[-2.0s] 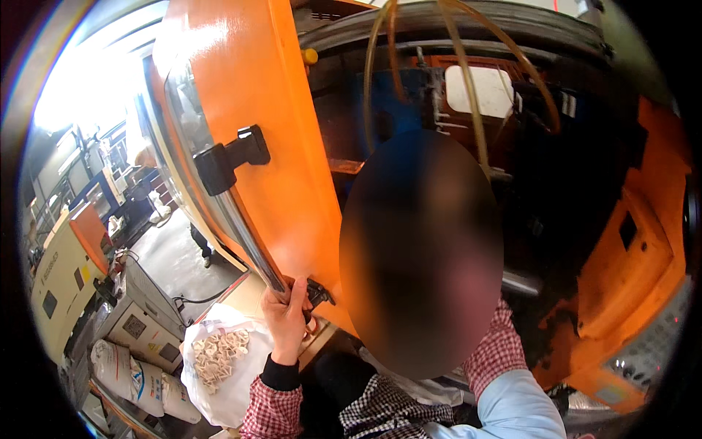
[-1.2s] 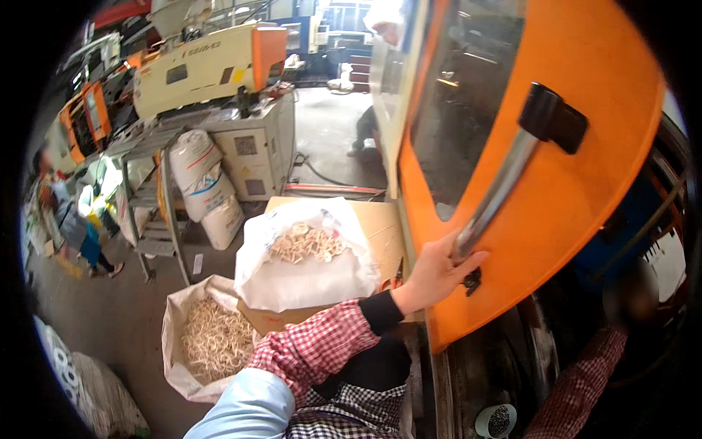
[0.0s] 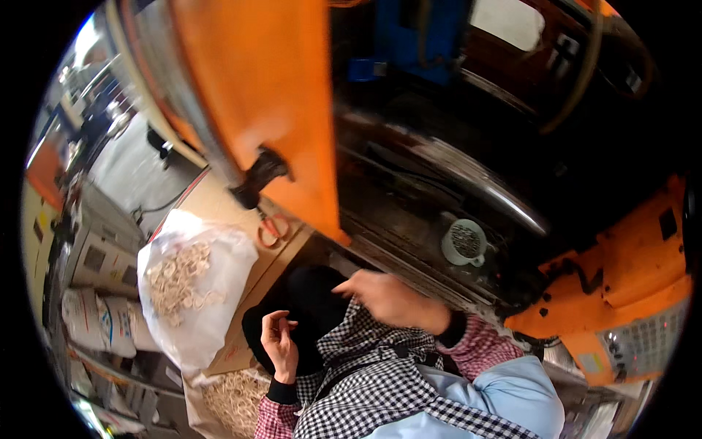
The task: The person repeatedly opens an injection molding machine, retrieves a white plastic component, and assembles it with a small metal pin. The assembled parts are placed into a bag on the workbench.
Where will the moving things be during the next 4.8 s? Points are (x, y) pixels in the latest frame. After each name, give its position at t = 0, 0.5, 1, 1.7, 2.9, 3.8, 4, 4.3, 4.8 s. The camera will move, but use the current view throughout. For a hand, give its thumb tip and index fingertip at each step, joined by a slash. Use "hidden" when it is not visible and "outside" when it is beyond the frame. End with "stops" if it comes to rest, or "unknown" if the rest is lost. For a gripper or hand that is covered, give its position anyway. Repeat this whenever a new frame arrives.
small metal pins: hidden hidden hidden (453, 242) (448, 238) (439, 227) (416, 224) (387, 261) (372, 267)
left hand: (283, 318)/(287, 314) (359, 291)/(363, 290) (437, 248)/(439, 244) (441, 216)/(454, 232) (443, 233)/(447, 236) (436, 227)/(440, 226) (419, 224)/(422, 226) (389, 259)/(392, 261) (370, 261)/(372, 264)
right hand: (357, 300)/(340, 287) (461, 248)/(460, 238) (463, 248)/(460, 239) (469, 239)/(465, 231) (460, 243)/(461, 237) (465, 226)/(464, 221) (470, 126)/(470, 123) (468, 62)/(471, 61) (467, 57)/(474, 52)

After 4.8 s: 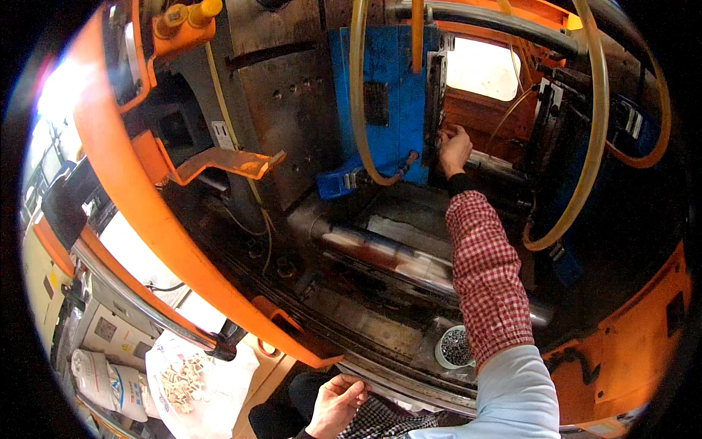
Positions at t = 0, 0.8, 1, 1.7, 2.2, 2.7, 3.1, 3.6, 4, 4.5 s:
small metal pins: (360, 385) (350, 348) (358, 346) (361, 375) (366, 370) (362, 374) (350, 356) (354, 363) (356, 362) (353, 370)
left hand: (357, 380)/(359, 381) (341, 342)/(358, 355) (350, 338)/(366, 352) (356, 374)/(368, 370) (359, 371)/(369, 366) (357, 371)/(369, 368) (340, 352)/(360, 358) (344, 357)/(365, 361) (351, 357)/(368, 362) (348, 366)/(360, 373)
right hand: (446, 135)/(453, 127) (372, 326)/(372, 318) (367, 355)/(365, 341) (448, 114)/(450, 116) (442, 112)/(448, 115) (444, 117)/(453, 102) (359, 362)/(362, 342) (363, 372)/(363, 360) (453, 142)/(454, 140) (446, 92)/(452, 96)

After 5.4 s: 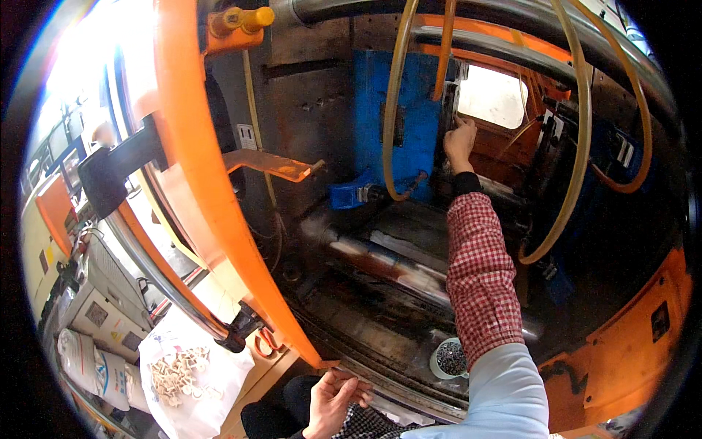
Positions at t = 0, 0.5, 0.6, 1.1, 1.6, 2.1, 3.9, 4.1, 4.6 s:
orange sliding machine door: (181, 181) (181, 181) (181, 181) (181, 181) (181, 181) (181, 181) (181, 181) (178, 188) (246, 221)
small metal pins: (355, 381) (352, 372) (341, 364) hidden hidden hidden hidden hidden hidden
left hand: (350, 378)/(359, 377) (350, 368)/(359, 381) (342, 360)/(354, 376) (318, 364)/(334, 349) (204, 316)/(210, 299) (203, 320)/(208, 304) (210, 316)/(210, 305) (213, 314)/(212, 302) (274, 318)/(261, 307)
right hand: (451, 131)/(455, 116) (451, 155)/(452, 149) (406, 238)/(404, 236) (402, 285)/(397, 280) (465, 104)/(469, 106) (458, 97)/(461, 98) (454, 166)/(451, 157) (445, 163)/(447, 157) (339, 425)/(349, 421)

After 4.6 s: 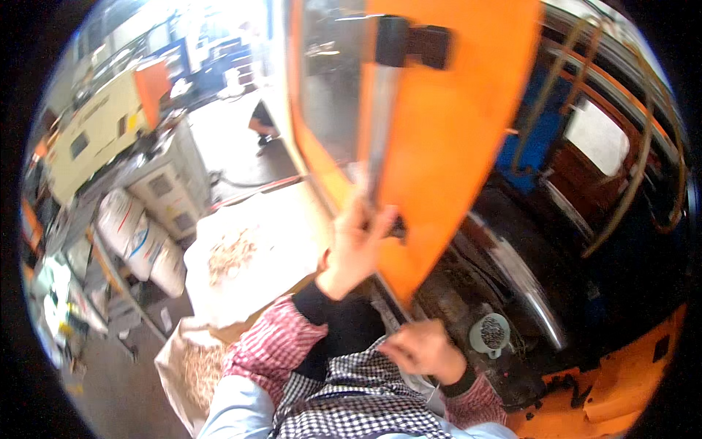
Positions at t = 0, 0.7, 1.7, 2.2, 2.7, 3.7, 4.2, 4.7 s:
orange sliding machine door: (400, 132) (438, 192) (348, 203) stops
white molded plastic runner: (253, 283) (253, 283) (253, 283) (250, 281) (256, 322) (244, 333) (227, 330) (240, 337)
left hand: (391, 214)/(381, 204) (537, 421)/(551, 395) (486, 412)/(509, 379) (275, 358)/(286, 363) (259, 333)/(266, 333) (257, 348)/(256, 343) (241, 342)/(242, 338) (248, 347)/(255, 346)
right hand: (394, 335)/(403, 335) (363, 368)/(365, 354) (292, 305)/(291, 294) (251, 269)/(252, 266) (281, 309)/(271, 310) (278, 340)/(285, 349) (240, 319)/(238, 317) (261, 351)/(249, 340)

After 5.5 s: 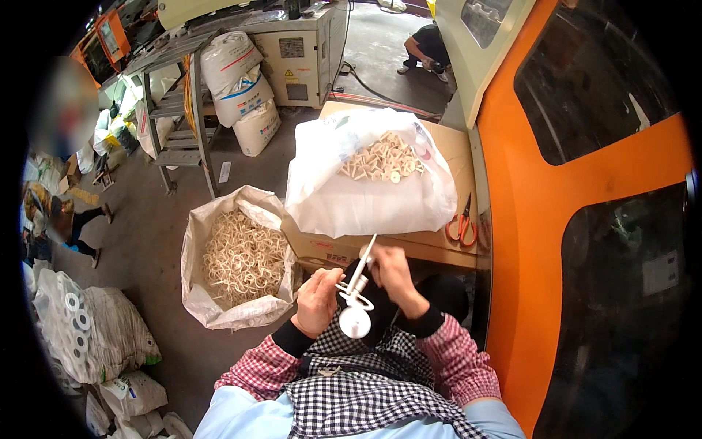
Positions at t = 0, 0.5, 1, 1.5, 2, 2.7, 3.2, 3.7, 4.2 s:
white molded plastic runner: (353, 288) (353, 259) (356, 266) (351, 250) (351, 273) (357, 272) (319, 240) (329, 267) (224, 250)
white plastic disc with stem: hidden hidden (372, 236) (379, 254) (373, 309) (364, 281) (358, 262) (374, 285) (372, 258)
white plastic disc with stem: hidden (350, 258) (357, 260) (355, 253) (355, 283) (366, 283) (391, 179) hidden hidden
left hand: (334, 277)/(340, 269) (335, 267)/(337, 260) (337, 271)/(341, 265) (338, 265)/(335, 251) (345, 274)/(355, 276) (349, 273)/(352, 275) (322, 247)/(327, 250) (341, 281)/(345, 279) (241, 269)/(226, 258)
right hand: (375, 240)/(365, 257) (359, 241)/(351, 231) (386, 243)/(379, 226) (385, 258)/(388, 255) (381, 279)/(374, 264) (370, 284)/(365, 288) (379, 194)/(374, 202) (372, 285)/(373, 285) (382, 257)/(371, 269)

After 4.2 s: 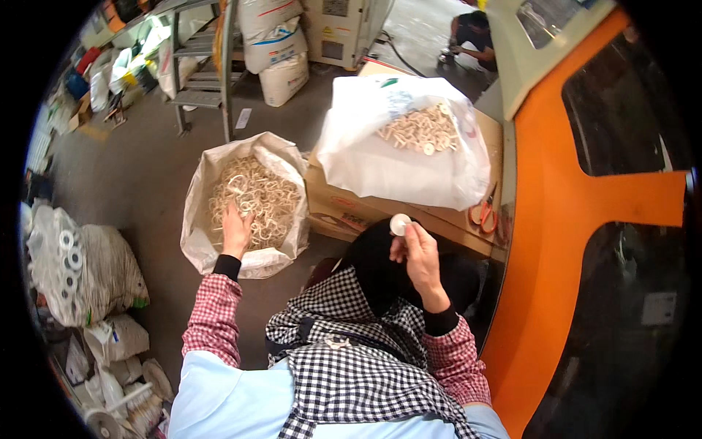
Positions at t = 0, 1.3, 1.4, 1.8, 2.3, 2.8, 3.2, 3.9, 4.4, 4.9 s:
orange sliding machine door: (592, 241) (592, 241) (592, 241) (592, 241) (592, 241) (592, 241) (592, 241) (592, 241) (592, 241) (623, 374)
white plastic disc with stem: (400, 225) (395, 249) (395, 249) (393, 246) (400, 252) (400, 257) (396, 265) (379, 277) hidden hidden
left hand: (254, 215)/(240, 201) (389, 251)/(401, 249) (389, 252)/(401, 249) (384, 254)/(394, 241) (383, 269)/(401, 249) (384, 271)/(401, 253) (385, 274)/(395, 256) (376, 279)/(387, 269) (378, 250)/(380, 231) outside
right hand: (411, 226)/(397, 235) (403, 253)/(402, 252) (402, 254)/(401, 251) (397, 250)/(393, 243) (402, 258)/(395, 246) (400, 263)/(393, 260) (398, 267)/(392, 265) (394, 283)/(400, 280) (444, 322)/(435, 321) (447, 411)/(449, 406)

